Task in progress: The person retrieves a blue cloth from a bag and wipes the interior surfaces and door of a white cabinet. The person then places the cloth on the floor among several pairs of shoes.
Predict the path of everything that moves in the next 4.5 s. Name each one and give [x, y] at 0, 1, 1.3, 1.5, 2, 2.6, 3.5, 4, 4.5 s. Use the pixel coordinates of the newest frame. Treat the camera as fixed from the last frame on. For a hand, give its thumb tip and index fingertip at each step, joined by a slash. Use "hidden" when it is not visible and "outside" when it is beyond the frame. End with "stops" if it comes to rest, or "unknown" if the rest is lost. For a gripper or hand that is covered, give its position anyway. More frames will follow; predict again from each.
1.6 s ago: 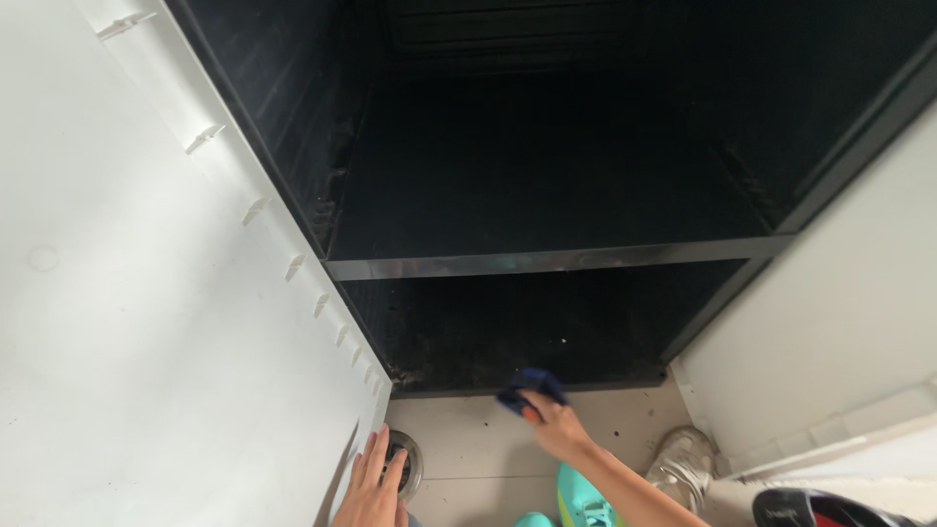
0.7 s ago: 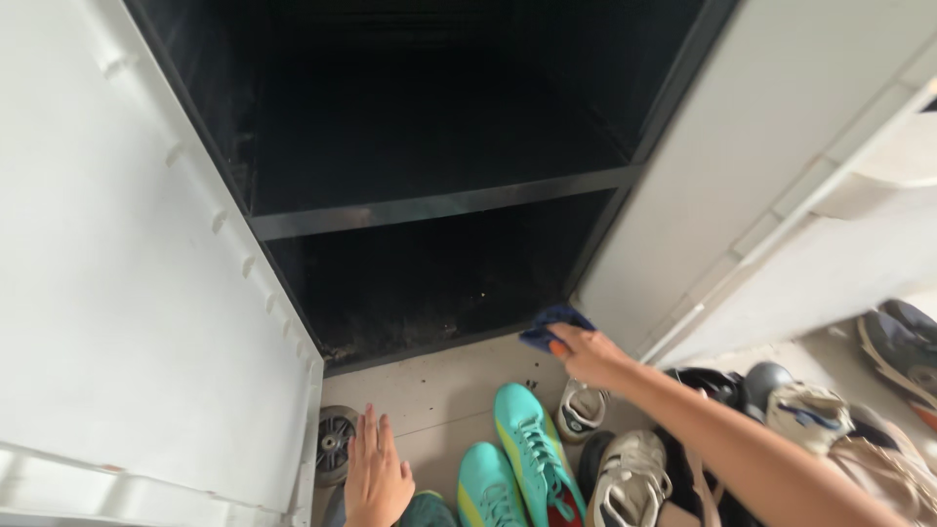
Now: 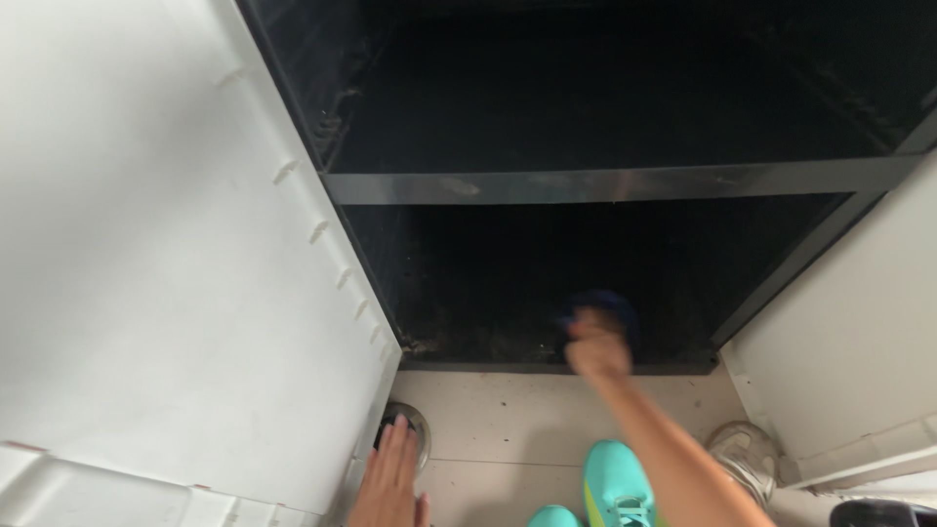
blue cloth: [599, 315] [479, 320] [527, 318] [669, 304] [511, 318] [532, 251] [658, 314] [651, 324] [656, 329]
left hand: [421, 496]/[408, 430] [400, 470]/[399, 400] [390, 462]/[394, 395] [388, 460]/[390, 395] [392, 460]/[391, 400] [419, 460]/[397, 423] [412, 474]/[397, 425] [402, 478]/[392, 427] [404, 486]/[394, 433]
right hand: [575, 345]/[573, 319] [476, 354]/[458, 325] [549, 357]/[520, 327] [641, 317]/[652, 283] [541, 341]/[515, 318] [520, 278]/[520, 246] [635, 342]/[628, 302] [614, 346]/[606, 317] [628, 350]/[624, 315]

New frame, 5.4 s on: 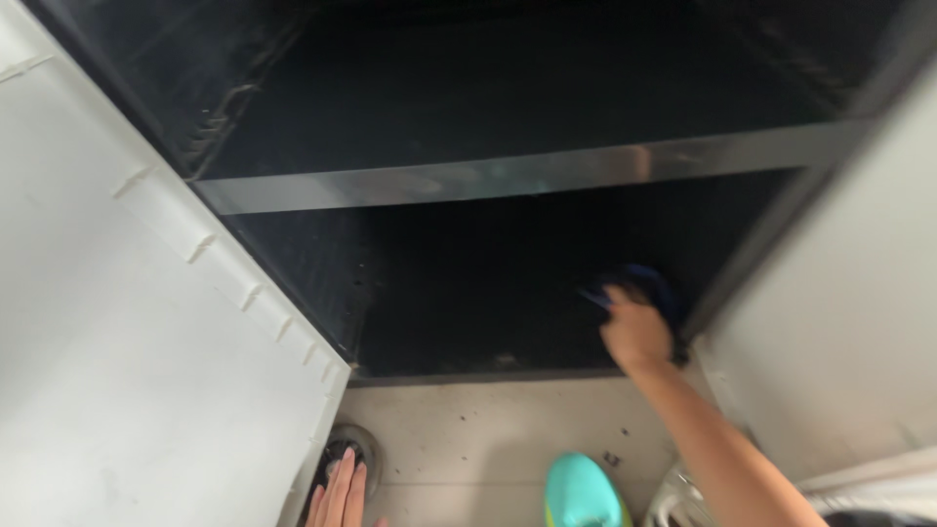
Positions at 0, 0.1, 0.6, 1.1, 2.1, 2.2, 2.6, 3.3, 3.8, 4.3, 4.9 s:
blue cloth: [638, 291] [624, 280] [424, 381] [541, 355] [641, 336] [592, 344] [635, 344] [524, 348] [530, 281] [418, 369] [394, 412]
left hand: [381, 510]/[360, 464] [363, 487]/[357, 460] [406, 518]/[367, 459] [405, 520]/[376, 468] [395, 523]/[378, 485] outside/[380, 489] outside/[366, 495] outside/[362, 496] outside/[349, 499] outside/[364, 486] outside/[384, 480]
right hand: [610, 321]/[602, 288] [610, 299]/[606, 268] [441, 399]/[416, 386] [516, 380]/[522, 350] [619, 360]/[614, 338] [608, 370]/[592, 343] [620, 376]/[621, 346] [535, 384]/[511, 357] [518, 307]/[507, 276] [448, 391]/[412, 392] [432, 410]/[399, 403]

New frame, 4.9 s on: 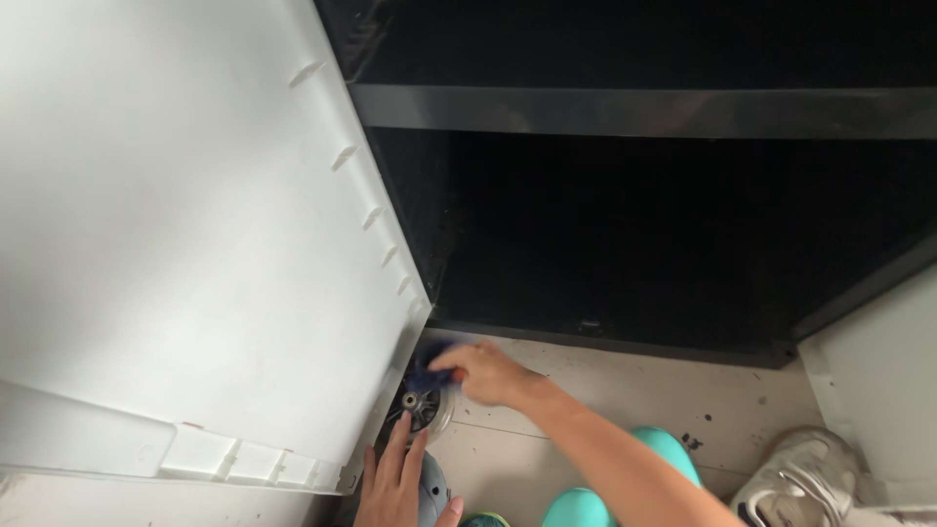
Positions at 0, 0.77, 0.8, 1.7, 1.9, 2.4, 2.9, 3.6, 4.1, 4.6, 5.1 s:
blue cloth: [436, 365] [578, 278] [554, 286] [663, 289] [548, 288] [626, 286] [629, 323] [536, 279] [454, 335] hidden hidden
left hand: [457, 500]/[417, 427] [455, 459]/[409, 398] [457, 460]/[410, 397] [451, 470]/[435, 386] [452, 465]/[440, 380] [448, 472]/[434, 384] [440, 467]/[433, 388] [454, 471]/[431, 388] [398, 441]/[405, 388] unknown
right hand: [474, 370]/[442, 357] [572, 323]/[557, 290] [550, 329]/[533, 298] [646, 322]/[638, 283] [547, 330]/[532, 293] [623, 313]/[617, 279] [636, 357]/[615, 320] [527, 312]/[509, 284] [460, 364]/[439, 335] unknown

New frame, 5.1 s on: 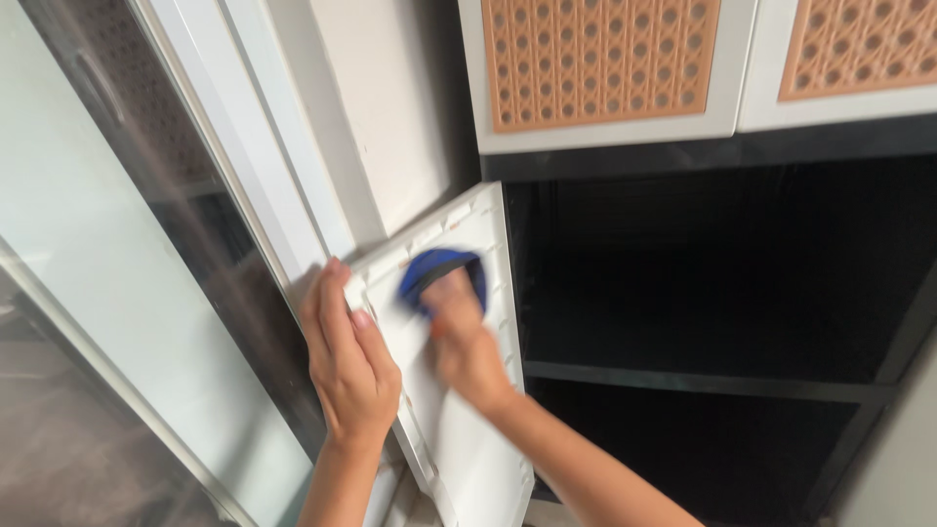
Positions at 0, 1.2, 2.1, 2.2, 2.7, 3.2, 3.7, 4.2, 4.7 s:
blue cloth: [444, 281] [417, 313] [460, 272] [410, 299] [425, 256] [451, 243] [436, 274] [473, 234] [499, 195]
left hand: [355, 306]/[336, 264] [345, 304]/[326, 259] [340, 307]/[319, 260] [340, 309]/[320, 261] [334, 306]/[314, 260] [331, 307]/[311, 261] [327, 307]/[304, 259] stops
right hand: [440, 320]/[422, 286] [413, 363]/[413, 319] [435, 323]/[446, 281] [405, 338]/[404, 292] [403, 298]/[393, 257] [442, 288]/[438, 248] [431, 315]/[425, 275] [458, 268]/[455, 226] [480, 233]/[481, 191]

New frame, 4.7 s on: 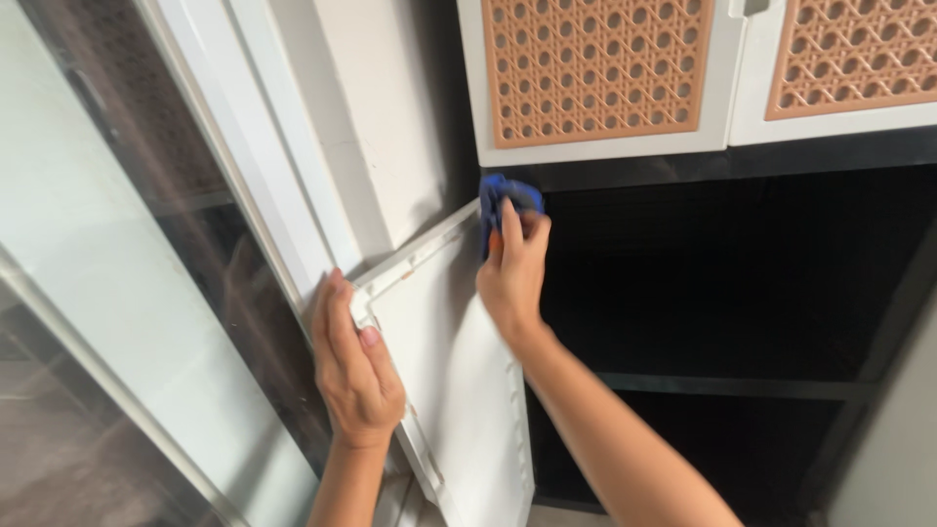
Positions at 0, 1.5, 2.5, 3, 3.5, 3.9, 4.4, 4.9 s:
blue cloth: [509, 206] [493, 351] [436, 327] [483, 256] [435, 368] [427, 344] [435, 397] [442, 410]
right hand: [491, 241]/[493, 202] [480, 363]/[494, 341] [430, 333]/[457, 291] [469, 261]/[492, 248] [423, 395]/[448, 336] [411, 378]/[442, 322] [428, 434]/[428, 381] [448, 426]/[455, 364]

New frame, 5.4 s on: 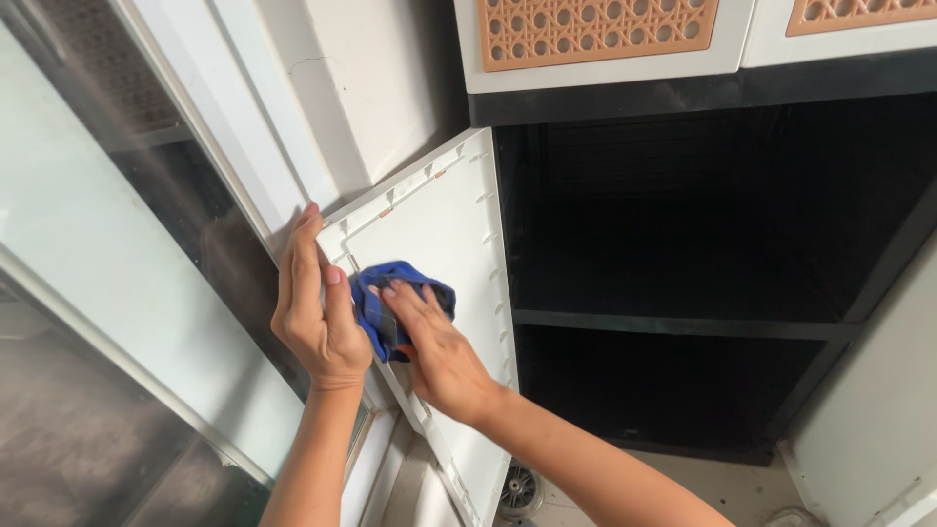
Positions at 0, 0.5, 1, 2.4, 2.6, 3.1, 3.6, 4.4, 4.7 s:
blue cloth: [401, 305] [455, 302] [476, 259] [438, 321] [477, 322] [479, 366] [493, 365] [503, 306] [508, 298]
left hand: [325, 266]/[311, 213] [329, 267]/[306, 217] [331, 267]/[305, 218] [327, 271]/[296, 224] [325, 278]/[295, 228] [327, 273]/[297, 224] [342, 278]/[304, 228] [431, 348]/[369, 327] [428, 347]/[365, 330]
right hand: [400, 340]/[378, 282] [450, 320]/[466, 267] [462, 278]/[490, 247] [430, 332]/[461, 293] [466, 329]/[498, 312] [463, 384]/[495, 348] [483, 370]/[508, 344] [503, 308]/[517, 303] [502, 307]/[509, 304]

